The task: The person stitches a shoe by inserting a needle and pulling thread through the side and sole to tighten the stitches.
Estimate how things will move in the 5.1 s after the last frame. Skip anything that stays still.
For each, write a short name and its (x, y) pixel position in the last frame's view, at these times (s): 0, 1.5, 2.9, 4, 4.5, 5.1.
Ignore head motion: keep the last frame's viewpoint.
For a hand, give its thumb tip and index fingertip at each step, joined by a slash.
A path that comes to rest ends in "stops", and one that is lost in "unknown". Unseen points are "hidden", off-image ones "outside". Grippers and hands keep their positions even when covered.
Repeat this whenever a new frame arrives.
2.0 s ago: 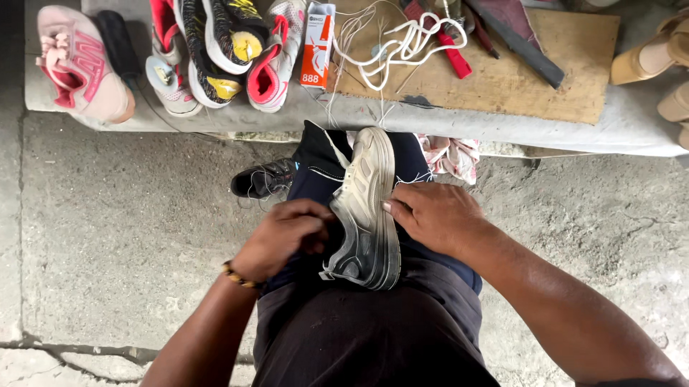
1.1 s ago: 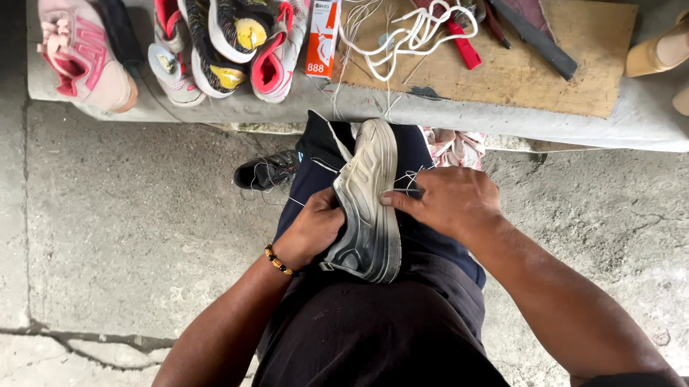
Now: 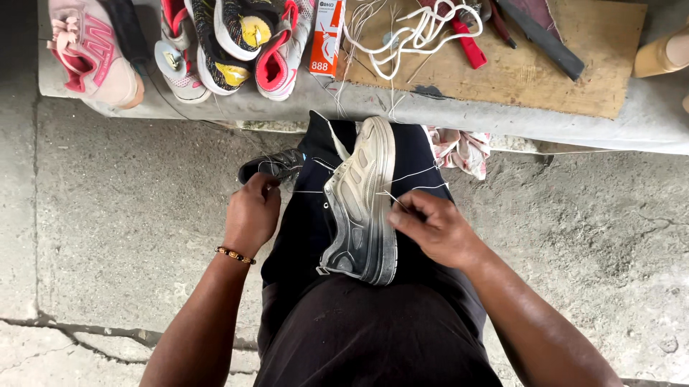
dark-handled stitching awl: (407, 210) (498, 212) (427, 204) (411, 193) (418, 202) (521, 249)
thin white stitching thread: (388, 195) (423, 181) (402, 189) (397, 189) (398, 193) (466, 202)
left hand: (274, 190)/(277, 184) (343, 211)/(357, 206) (350, 210)/(358, 197) (350, 211)/(358, 198) (351, 211)/(361, 199) (423, 190)/(420, 198)
right hand: (390, 216)/(394, 217) (504, 187)/(489, 196) (431, 202)/(417, 191) (412, 192)/(404, 190) (426, 209)/(412, 204) (530, 263)/(530, 222)

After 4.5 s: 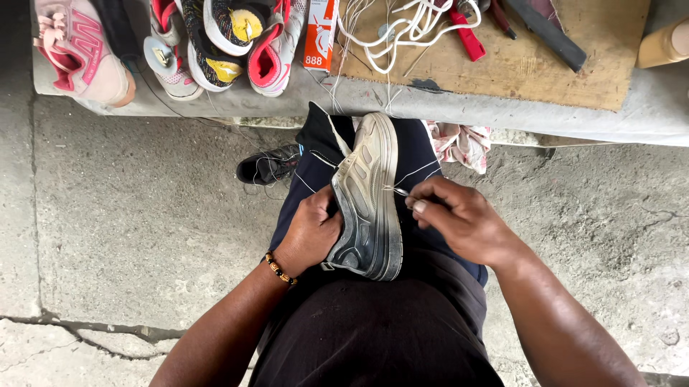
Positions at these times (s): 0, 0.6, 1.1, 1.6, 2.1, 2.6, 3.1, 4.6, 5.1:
dark-handled stitching awl: (413, 198) (515, 247) (593, 221) (656, 200) (430, 192) (451, 212) outside (403, 199) (454, 215)
thin white stitching thread: (394, 188) (460, 197) (534, 145) (425, 174) (405, 181) (403, 192) (420, 183) (414, 180) (407, 179)
left hand: (347, 207)/(356, 195) (417, 186)/(414, 194) (556, 183)/(545, 169) (321, 168)/(334, 161) (328, 180)/(324, 171) (359, 191)/(366, 179) (317, 192)/(325, 184) (322, 197)/(306, 198) (308, 173)/(294, 171)
right hand: (422, 205)/(408, 200) (525, 261)/(524, 219) (418, 194)/(431, 203) outside (411, 189)/(405, 165) (439, 207)/(426, 210) (670, 162)/outside (367, 209)/(399, 210) (440, 168)/(434, 177)

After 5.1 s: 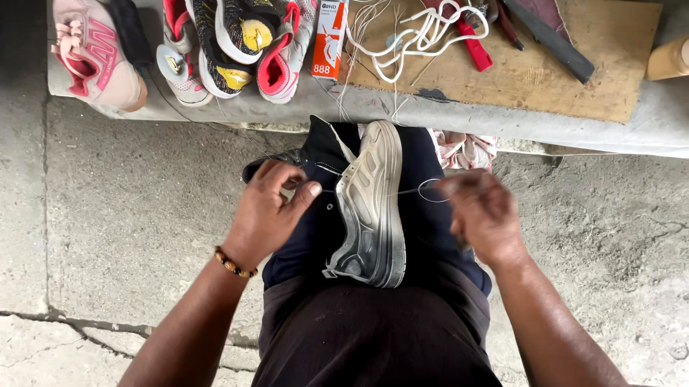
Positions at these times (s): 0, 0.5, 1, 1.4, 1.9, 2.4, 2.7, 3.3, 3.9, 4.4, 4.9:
worn cream and grey sneaker: (371, 205) (378, 208) (369, 189) (368, 187) (370, 186) (384, 186) (386, 185) (377, 195) (377, 214) stops
dark-handled stitching awl: (461, 228) (470, 213) (424, 237) (412, 225) (413, 225) (401, 207) (394, 204) (403, 201) (406, 216) (405, 213) hidden
thin white stitching thread: (415, 190) (421, 187) (421, 187) (421, 187) (421, 187) (421, 187) (421, 187) (421, 187) (332, 221) (334, 212) (298, 211)
left hand: (317, 183)/(303, 181) (387, 235)/(390, 223) (371, 233)/(377, 218) (370, 224)/(375, 209) (371, 224)/(376, 210) (376, 229)/(375, 217) (377, 228)/(378, 218) (390, 220)/(384, 208) (321, 233)/(308, 222) (310, 219)/(316, 222) (375, 224)/(385, 218)
right hand: (448, 180)/(442, 189) (471, 207)/(455, 196) (423, 245)/(411, 212) (414, 229)/(399, 203) (416, 230)/(398, 207) (435, 225)/(404, 203) (428, 219)/(401, 202) (425, 211)/(400, 202) (414, 219)/(399, 208) (411, 211)/(401, 206) (401, 215)/(404, 212)

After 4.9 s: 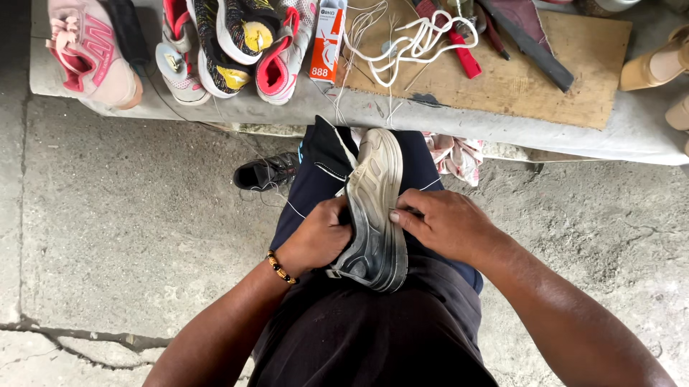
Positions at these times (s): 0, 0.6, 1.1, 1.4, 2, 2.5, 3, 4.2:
dark-handled stitching awl: hidden hidden hidden (413, 199) (412, 201) (409, 208) (524, 199) (414, 207)
thin white stitching thread: (293, 210) (339, 216) (297, 204) (407, 188) (398, 203) (402, 197) (411, 183) (402, 200)
left hand: (370, 221)/(379, 216) (324, 221)/(329, 218) (368, 208)/(376, 201) (361, 210)/(372, 203) (313, 190)/(306, 198) (336, 214)/(337, 205) (348, 222)/(347, 224) (349, 222)/(353, 214)
right hand: (396, 212)/(398, 210) (400, 206)/(400, 208) (397, 201)/(400, 206) (390, 202)/(430, 210) (421, 203)/(405, 214) (413, 210)/(400, 203) (547, 178)/(526, 164) (419, 207)/(411, 202)

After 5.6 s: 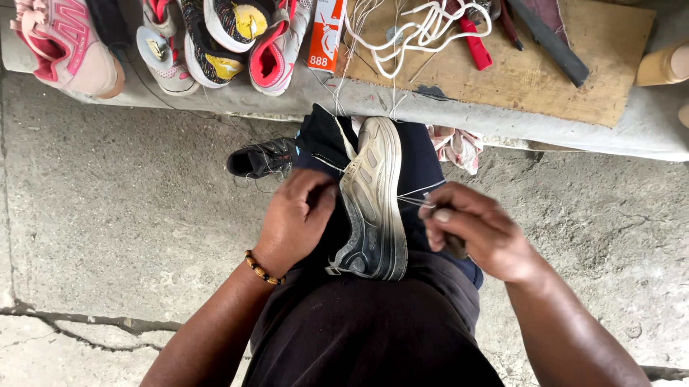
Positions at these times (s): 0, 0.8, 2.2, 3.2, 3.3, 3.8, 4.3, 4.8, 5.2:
dark-handled stitching awl: (446, 226) (420, 189) (441, 194) (417, 207) (415, 207) (443, 213) (423, 225) (420, 222) (402, 212)
thin white stitching thread: (411, 198) (451, 127) (411, 186) (418, 194) (416, 194) (413, 198) (302, 194) stops
left hand: (331, 188)/(334, 186) (451, 138)/(462, 118) (338, 190)/(345, 174) (324, 188)/(305, 201) (316, 179)/(296, 195) (349, 194)/(343, 197) (377, 224)/(375, 213) stops
right hand: (441, 216)/(418, 216) (424, 198)/(429, 220) (437, 194)/(426, 169) (385, 220)/(415, 225) (384, 220)/(414, 225) (452, 194)/(442, 188) (422, 229)/(410, 208) (426, 230)/(408, 213) (430, 223)/(408, 215)

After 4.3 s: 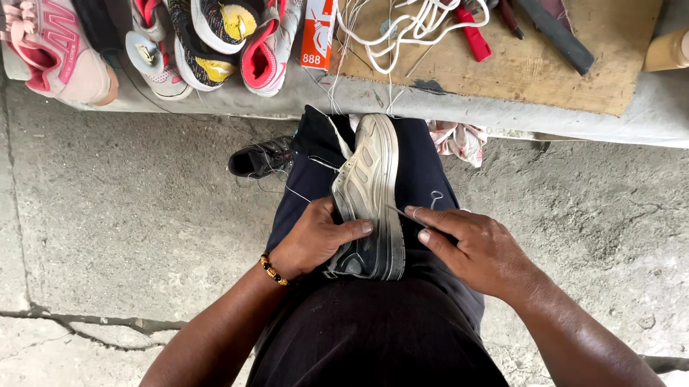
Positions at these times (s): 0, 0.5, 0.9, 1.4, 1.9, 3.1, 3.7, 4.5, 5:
dark-handled stitching awl: (422, 224) (419, 221) (401, 212) (384, 209) (411, 203) (422, 195) (480, 224) (411, 205) (433, 216)
thin white stitching thread: (435, 198) (435, 198) (435, 198) (435, 198) (435, 198) (413, 173) (427, 194) (409, 190) (409, 197)
left hand: (375, 224)/(374, 212) (372, 226)/(371, 211) (373, 223)/(372, 212) (365, 225)/(365, 219) (363, 226)/(351, 217) (348, 210)/(355, 192) (355, 221)/(347, 226) (289, 190)/(284, 175) (339, 217)/(348, 203)
right hand: (421, 228)/(408, 206) (426, 229)/(407, 212) (428, 223)/(407, 213) (410, 217)/(392, 206) (415, 220)/(411, 197) (386, 206)/(427, 201) (477, 185)/(472, 209) (419, 211)/(408, 204) (414, 215)/(417, 194)

